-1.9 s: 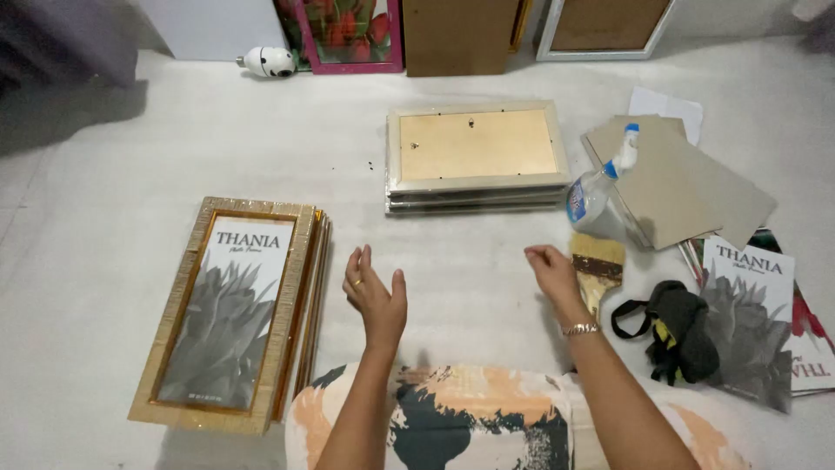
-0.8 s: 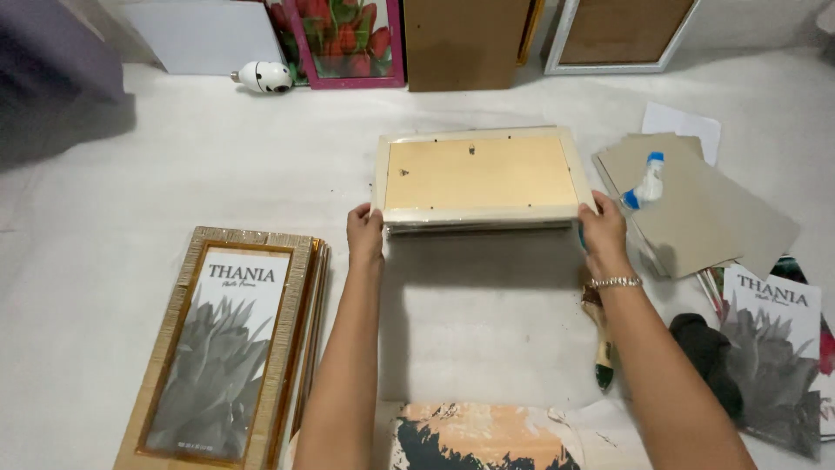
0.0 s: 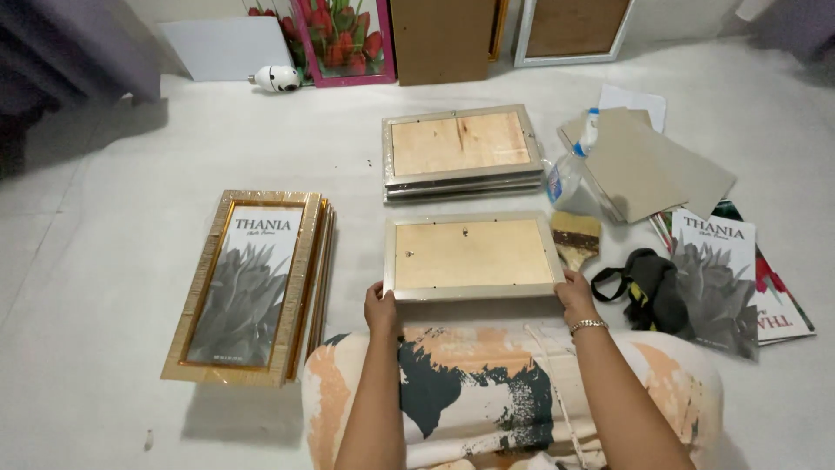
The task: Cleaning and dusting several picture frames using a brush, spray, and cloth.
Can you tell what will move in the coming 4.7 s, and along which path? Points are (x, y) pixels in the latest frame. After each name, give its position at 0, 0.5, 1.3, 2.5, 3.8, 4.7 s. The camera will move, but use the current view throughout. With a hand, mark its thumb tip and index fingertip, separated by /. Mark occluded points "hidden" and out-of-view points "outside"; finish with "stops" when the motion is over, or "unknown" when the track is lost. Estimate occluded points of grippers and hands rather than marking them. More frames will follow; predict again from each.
beige picture frame with red tulip insert: (470, 255) (465, 243) (465, 237) stops
wide paintbrush with green-tipped handle: (574, 248) (574, 248) (574, 248) (590, 204) (549, 186) (408, 210)
left hand: (392, 291)/(382, 283) (424, 279)/(396, 261) (406, 277)/(379, 265) (380, 247)/(350, 247) (378, 245)/(354, 240) (376, 247)/(351, 240)
right hand: (556, 288)/(564, 270) (542, 278)/(545, 266) (542, 266)/(552, 260) (600, 210)/(622, 197) (531, 178)/(547, 194) (403, 201)/(398, 194)

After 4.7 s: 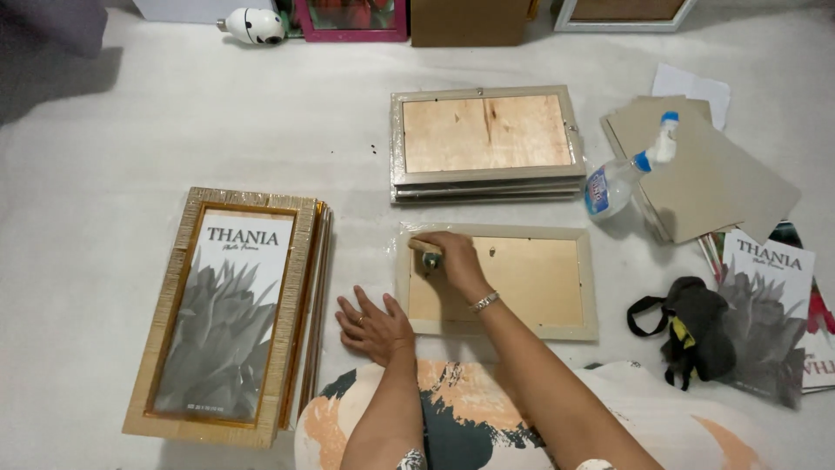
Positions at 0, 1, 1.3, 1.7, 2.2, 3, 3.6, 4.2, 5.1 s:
wide paintbrush with green-tipped handle: (425, 251) (466, 318) (604, 311) (604, 266) (601, 270) (553, 266) (497, 253) (444, 278) (448, 305)
left hand: (387, 295)/(358, 287) (383, 296)/(357, 290) (384, 297)/(357, 291) (386, 295)/(360, 289) (401, 291)/(393, 287) (397, 287)/(342, 292) stops
right hand: (424, 252)/(417, 240) (458, 336)/(460, 320) (611, 323)/(617, 315) (602, 261)/(602, 264) (597, 257)/(597, 264) (543, 269)/(552, 267) (473, 258)/(491, 250) (420, 281)/(434, 282) (414, 309)/(435, 307)

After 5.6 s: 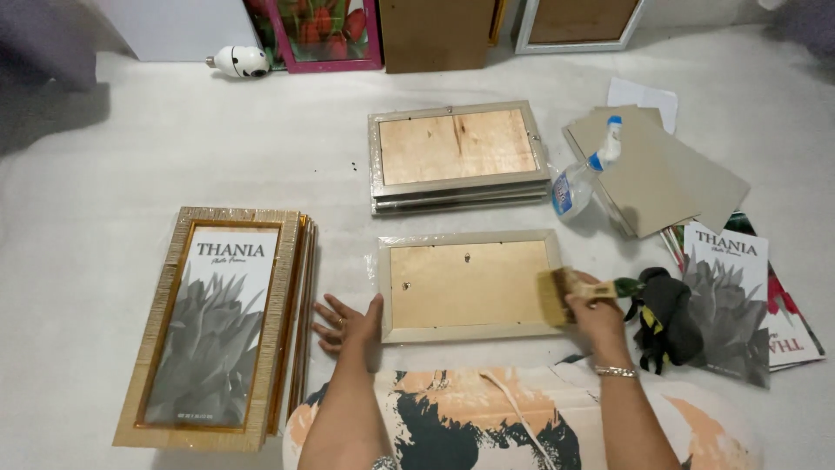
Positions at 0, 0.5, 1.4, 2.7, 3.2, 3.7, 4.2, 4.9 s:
wide paintbrush with green-tipped handle: (579, 292) (420, 310) (537, 290) (464, 277) (421, 291) (407, 267) (410, 207) (555, 253)
left hand: (379, 292)/(327, 298) (366, 290)/(326, 299) (397, 302)/(330, 297) (398, 302)/(327, 296) (371, 287)/(326, 297) stops
right hand: (563, 302)/(580, 308) (405, 319)/(414, 288) (540, 298)/(548, 303) (468, 289)/(480, 294) (436, 306)/(446, 304) (421, 275)/(431, 276) (415, 219)/(425, 218) (559, 254)/(560, 267)

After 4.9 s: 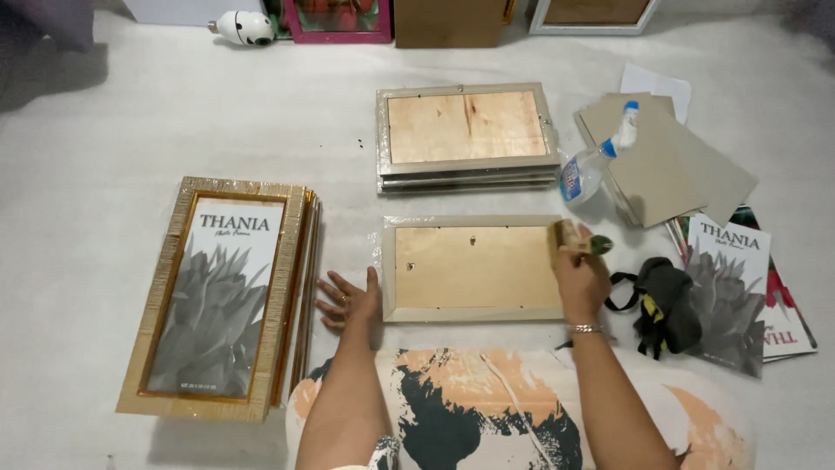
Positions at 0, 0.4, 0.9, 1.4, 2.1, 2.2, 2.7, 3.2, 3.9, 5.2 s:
beige picture frame with red tulip insert: (476, 268) (476, 268) (476, 268) (476, 268) (476, 268) (476, 268) (482, 267) (476, 270) (499, 239) (478, 270)
wide paintbrush with green-tipped handle: (574, 240) (422, 279) (587, 270) (628, 248) (612, 262) stops
left hand: (372, 266)/(330, 275) (368, 267)/(330, 276) (371, 266)/(332, 276) (377, 266)/(333, 275) (382, 269)/(330, 272) (380, 269)/(330, 271) (394, 280)/(367, 263) (394, 277)/(376, 266) (387, 255)/(380, 239) (388, 279)/(383, 267)
right hand: (571, 242)/(571, 255) (416, 291)/(424, 293) (575, 281)/(589, 261) (620, 258)/(630, 259) (613, 266)/(594, 247) (610, 272)/(594, 249) (562, 278)/(570, 257) (563, 267)/(569, 254) (616, 239)/(616, 235) (567, 275)/(568, 263)

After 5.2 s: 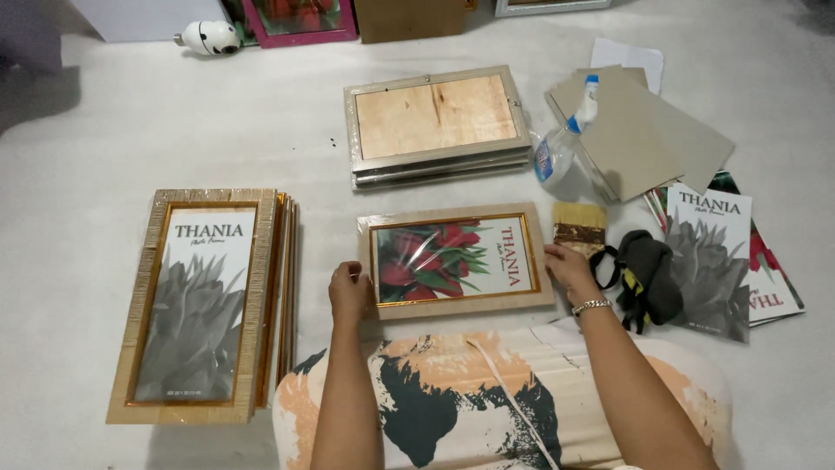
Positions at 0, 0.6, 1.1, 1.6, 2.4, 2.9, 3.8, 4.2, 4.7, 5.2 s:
wide paintbrush with green-tipped handle: (579, 243) (584, 238) (586, 243) (541, 255) (520, 235) (499, 226) (368, 250) (364, 283) (511, 278) (364, 276)
left hand: (365, 278)/(359, 267) (351, 291)/(352, 288) (352, 269)/(320, 267) stops
right hand: (543, 259)/(544, 248) (580, 262)/(619, 248) (587, 236)/(590, 229) (544, 254)/(533, 246) (516, 237)/(526, 231) (520, 236)/(505, 220) (374, 262)/(393, 270) (366, 288)/(379, 285) (528, 289)/(516, 276) (362, 286)/(370, 261)

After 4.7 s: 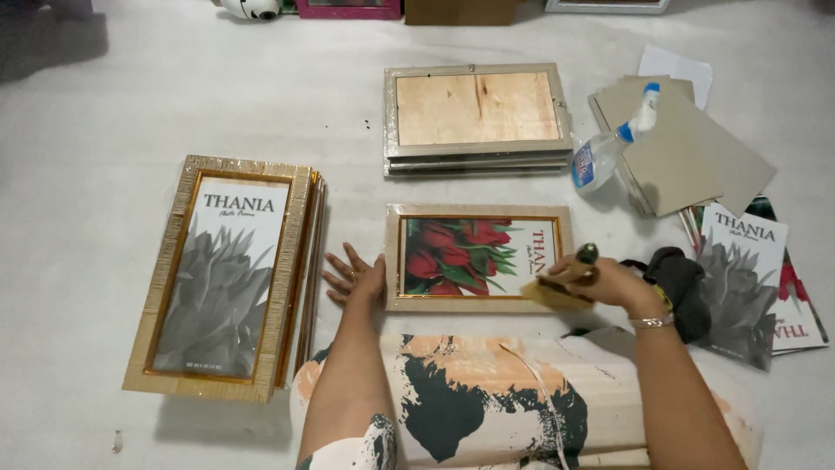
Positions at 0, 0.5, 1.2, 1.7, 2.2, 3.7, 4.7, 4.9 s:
wide paintbrush with green-tipped handle: (566, 281) (416, 265) (448, 243) (588, 242) (414, 217) (476, 255) (553, 251) (587, 186)
right hand: (566, 290)/(553, 276) (399, 271)/(407, 246) (454, 239)/(448, 232) (581, 247)/(587, 225) (403, 223)/(409, 197) (476, 265)/(478, 252) (554, 244)/(557, 241) (584, 200)/(596, 199)

